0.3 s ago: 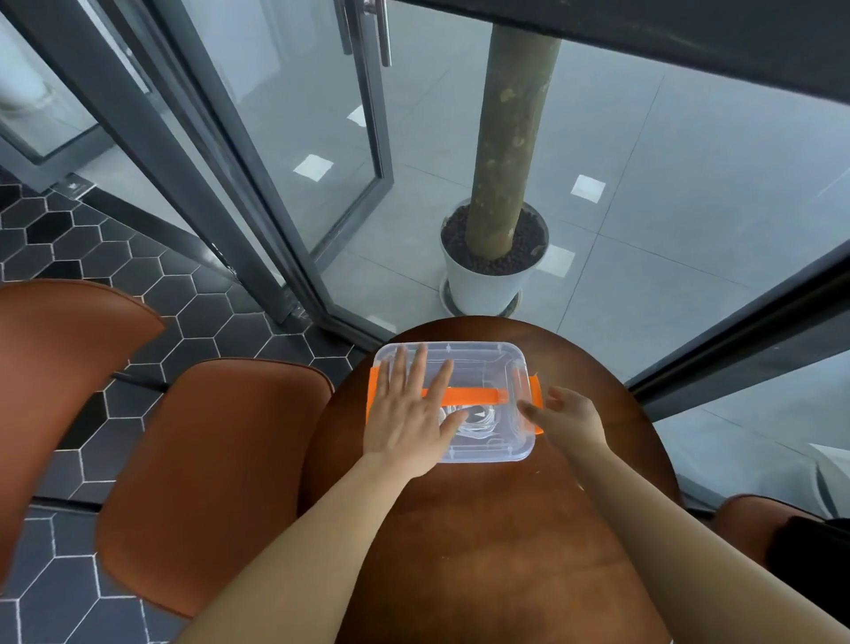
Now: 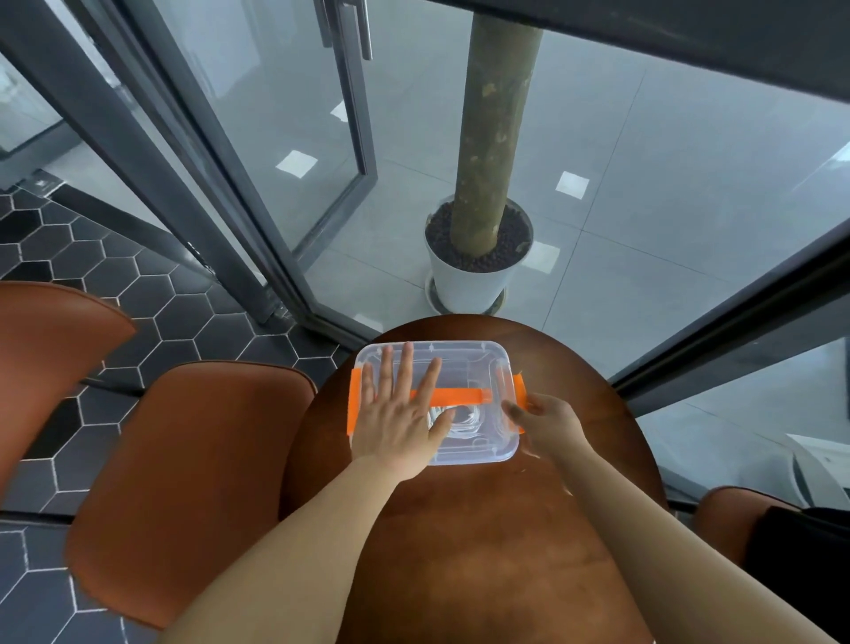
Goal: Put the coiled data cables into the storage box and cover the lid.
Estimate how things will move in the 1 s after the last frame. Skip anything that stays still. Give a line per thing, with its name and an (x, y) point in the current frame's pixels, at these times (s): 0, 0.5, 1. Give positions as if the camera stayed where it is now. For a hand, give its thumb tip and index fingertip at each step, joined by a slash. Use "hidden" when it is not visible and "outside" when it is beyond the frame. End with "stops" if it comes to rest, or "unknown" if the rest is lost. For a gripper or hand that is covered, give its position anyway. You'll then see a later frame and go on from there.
right hand: (501, 398)/(507, 411) (503, 403)/(515, 395) (521, 437)/(509, 403)

